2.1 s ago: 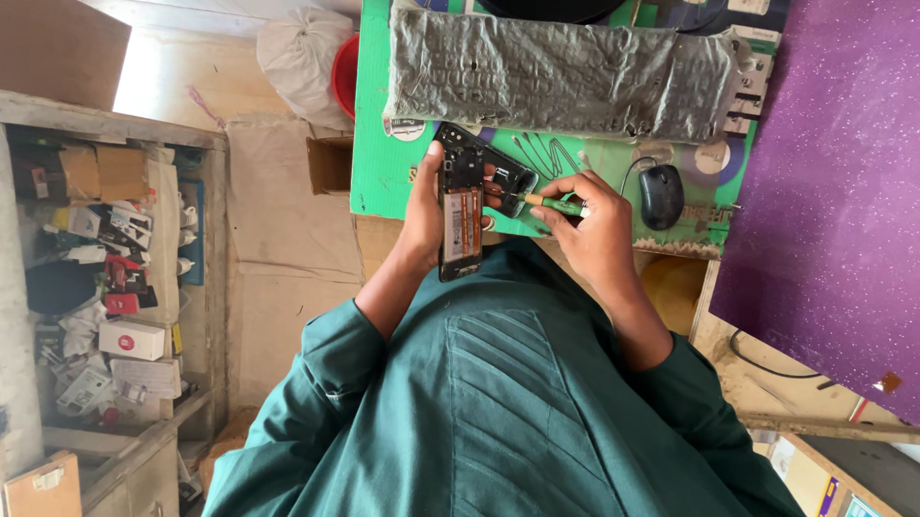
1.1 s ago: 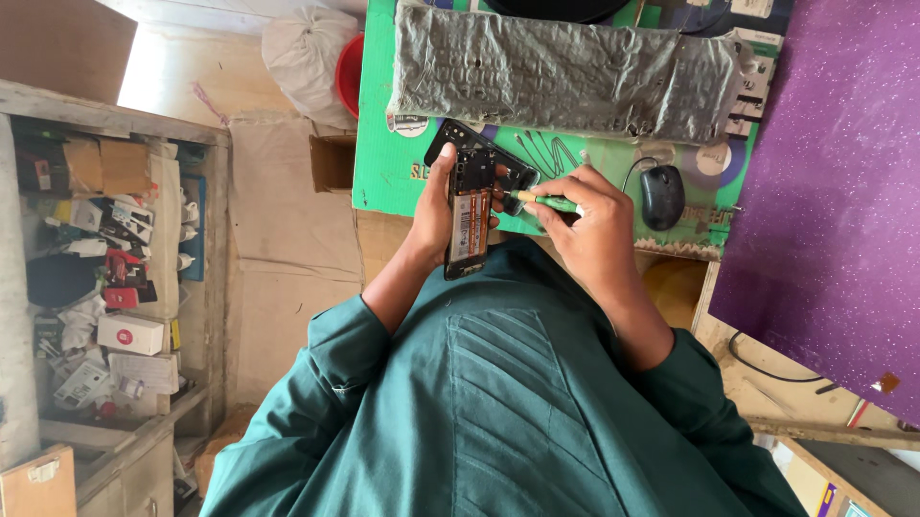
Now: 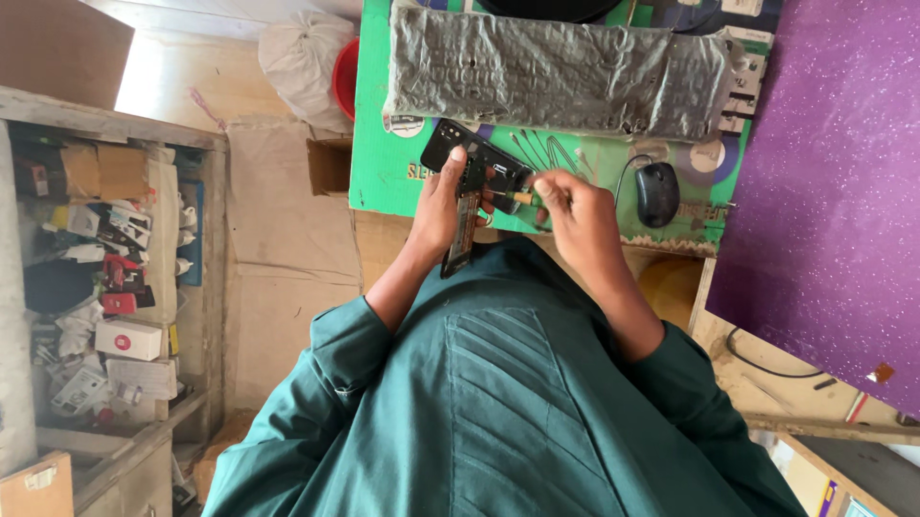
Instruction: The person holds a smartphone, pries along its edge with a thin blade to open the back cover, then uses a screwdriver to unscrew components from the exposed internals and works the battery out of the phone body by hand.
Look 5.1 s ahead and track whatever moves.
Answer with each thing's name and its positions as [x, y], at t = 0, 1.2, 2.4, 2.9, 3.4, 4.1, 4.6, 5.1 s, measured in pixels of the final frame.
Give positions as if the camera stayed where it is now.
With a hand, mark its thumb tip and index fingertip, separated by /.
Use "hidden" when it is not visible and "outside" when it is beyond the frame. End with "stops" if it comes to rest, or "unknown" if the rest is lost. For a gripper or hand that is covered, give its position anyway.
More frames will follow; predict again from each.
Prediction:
green and yellow screwdriver: [536, 201] [536, 202] [545, 201] [550, 201] [529, 184] [525, 180] [529, 180] [530, 209]
left hand: [456, 139]/[496, 168] [455, 136]/[498, 166] [447, 122]/[510, 157] [444, 123]/[511, 156] [462, 137]/[514, 155] [479, 145]/[510, 160] [450, 126]/[497, 149] [424, 133]/[507, 157]
right hand: [532, 180]/[527, 182] [522, 199]/[530, 187] [529, 197]/[539, 191] [538, 194]/[541, 191] [498, 182]/[503, 178] [491, 180]/[499, 171] [499, 172]/[509, 168] [520, 205]/[526, 194]

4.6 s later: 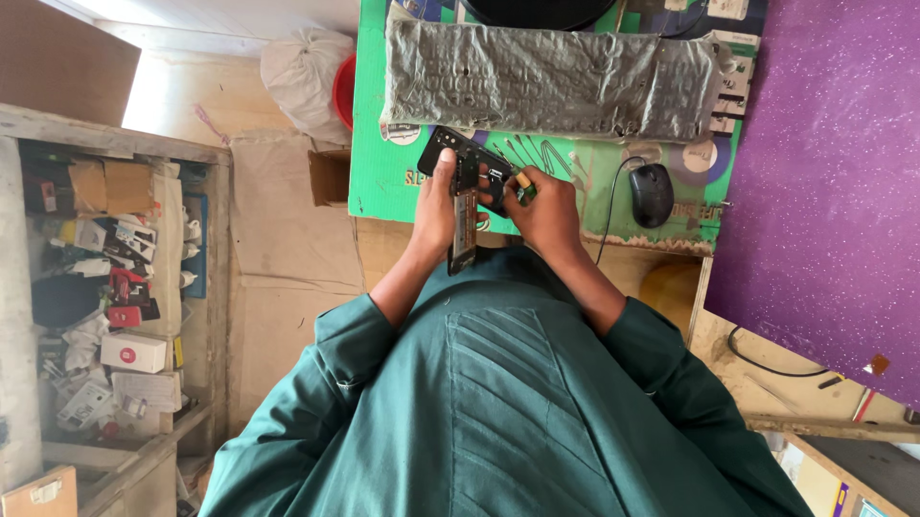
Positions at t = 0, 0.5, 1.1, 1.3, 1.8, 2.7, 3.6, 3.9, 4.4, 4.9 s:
black smartphone with exposed battery: [464, 211] [462, 220] [462, 223] [463, 223] [463, 230] [459, 231] [456, 226] [457, 224] [455, 216] [452, 209]
green and yellow screwdriver: [525, 184] [526, 212] [504, 220] [505, 219] [513, 218] [518, 214] [516, 208] [518, 203] [520, 199] [542, 196]
left hand: [446, 133]/[493, 155] [421, 140]/[503, 162] [428, 147]/[500, 168] [432, 147]/[502, 169] [450, 153]/[495, 174] [455, 154]/[495, 179] [450, 149]/[492, 178] [452, 146]/[492, 176] [452, 137]/[489, 171] [453, 127]/[476, 152]
right hand: [495, 177]/[505, 172] [515, 208]/[522, 197] [495, 220]/[502, 206] [496, 220]/[500, 206] [498, 217]/[512, 205] [510, 217]/[519, 200] [507, 217]/[512, 184] [507, 204]/[509, 185] [505, 207]/[516, 191] [529, 190]/[533, 184]

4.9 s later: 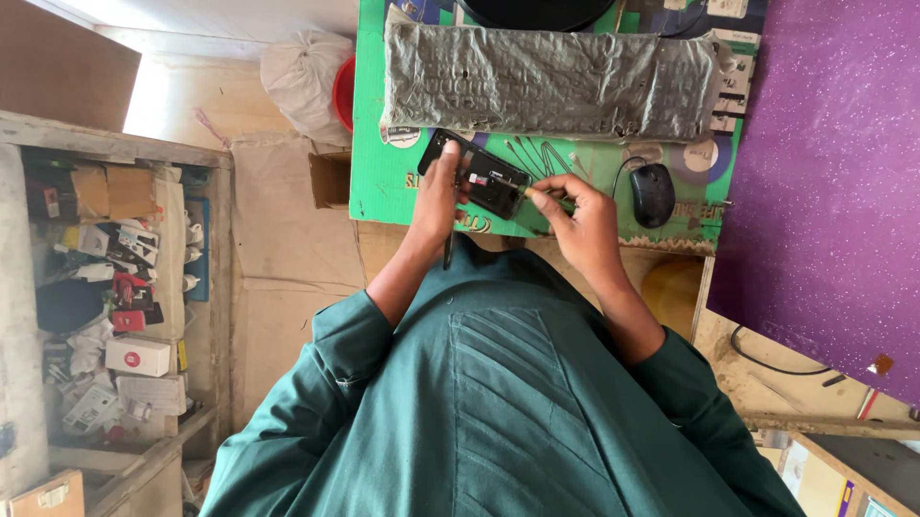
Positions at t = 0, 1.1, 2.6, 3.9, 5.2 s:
black smartphone with exposed battery: [453, 211] [452, 218] [456, 242] [463, 238] [457, 228]
green and yellow screwdriver: [543, 197] hidden [519, 207] [538, 199] [538, 196]
left hand: [453, 129]/[477, 154] [401, 150]/[487, 157] [447, 173]/[487, 176] [464, 167]/[499, 178] [446, 147]/[491, 167]
right hand: [530, 191]/[534, 186] [582, 477]/[606, 481] [504, 210]/[519, 200] [535, 188]/[530, 193] [522, 198]/[529, 188]

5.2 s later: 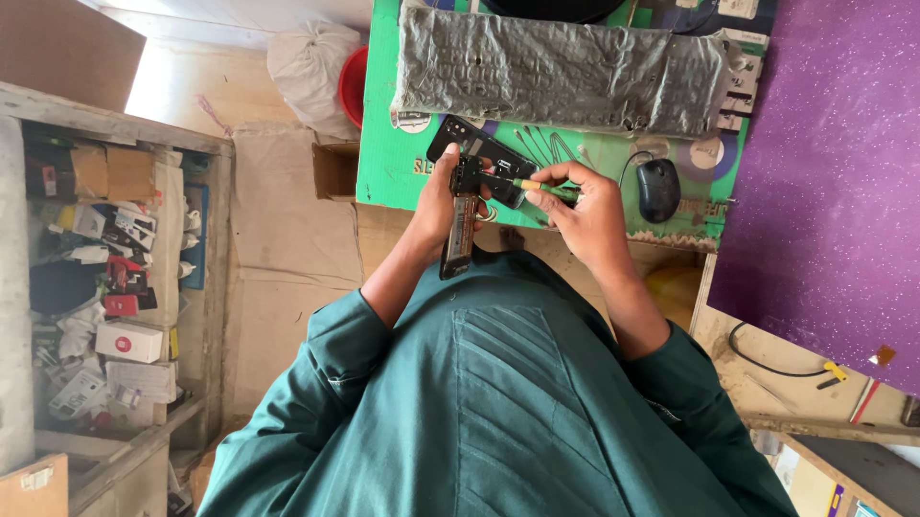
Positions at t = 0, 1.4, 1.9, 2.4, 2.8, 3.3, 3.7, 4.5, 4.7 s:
green and yellow screwdriver: [543, 188] [549, 168] [564, 175] [523, 204] [528, 196] [538, 195] [532, 196] stops
left hand: [455, 135]/[498, 158] [418, 141]/[489, 142] [414, 146]/[493, 149] [425, 154]/[495, 155] [444, 164]/[489, 157] [456, 163]/[496, 168] [447, 158]/[502, 169] [455, 154]/[498, 169] [453, 152]/[496, 168]
right hand: [528, 189]/[535, 180] [551, 169]/[548, 168] [545, 181]/[559, 174] [513, 204]/[515, 186] [520, 202]/[524, 178] [524, 191]/[536, 182] [518, 190]/[529, 181] [526, 182]/[528, 169] [523, 178]/[529, 157]

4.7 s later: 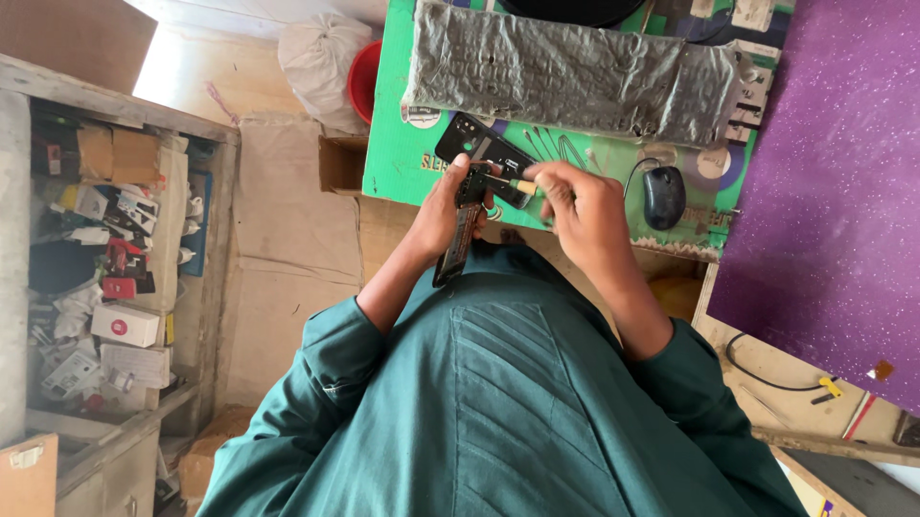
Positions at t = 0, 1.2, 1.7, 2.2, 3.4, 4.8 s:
black smartphone with exposed battery: [461, 224] [457, 215] [460, 194] [467, 195] [463, 208] [463, 209]
left hand: [461, 149]/[503, 167] [465, 135]/[497, 160] [438, 106]/[504, 134] [454, 106]/[516, 138] [469, 128]/[510, 158] [470, 124]/[509, 159]
right hand: [530, 179]/[537, 158] [524, 181]/[526, 173] [527, 193]/[539, 180] [528, 170]/[539, 161] stops

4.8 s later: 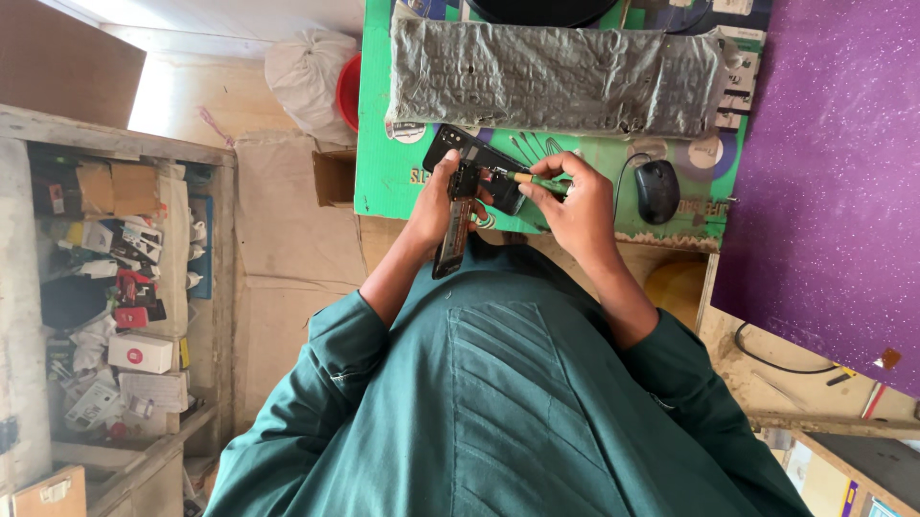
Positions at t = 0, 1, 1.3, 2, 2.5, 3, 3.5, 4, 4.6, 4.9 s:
left hand: [456, 135]/[499, 165] [442, 126]/[507, 158] [440, 125]/[507, 157] [443, 123]/[517, 164] [434, 126]/[508, 159] [441, 132]/[502, 154] [446, 133]/[502, 154] stops
right hand: [517, 178]/[532, 160] [516, 171]/[529, 164] [513, 171]/[529, 164] [526, 159]/[523, 171] [529, 161]/[526, 174] [520, 168]/[527, 166] [519, 175]/[528, 171] [519, 176]/[529, 170] [521, 176]/[529, 175] [524, 170]/[529, 177]

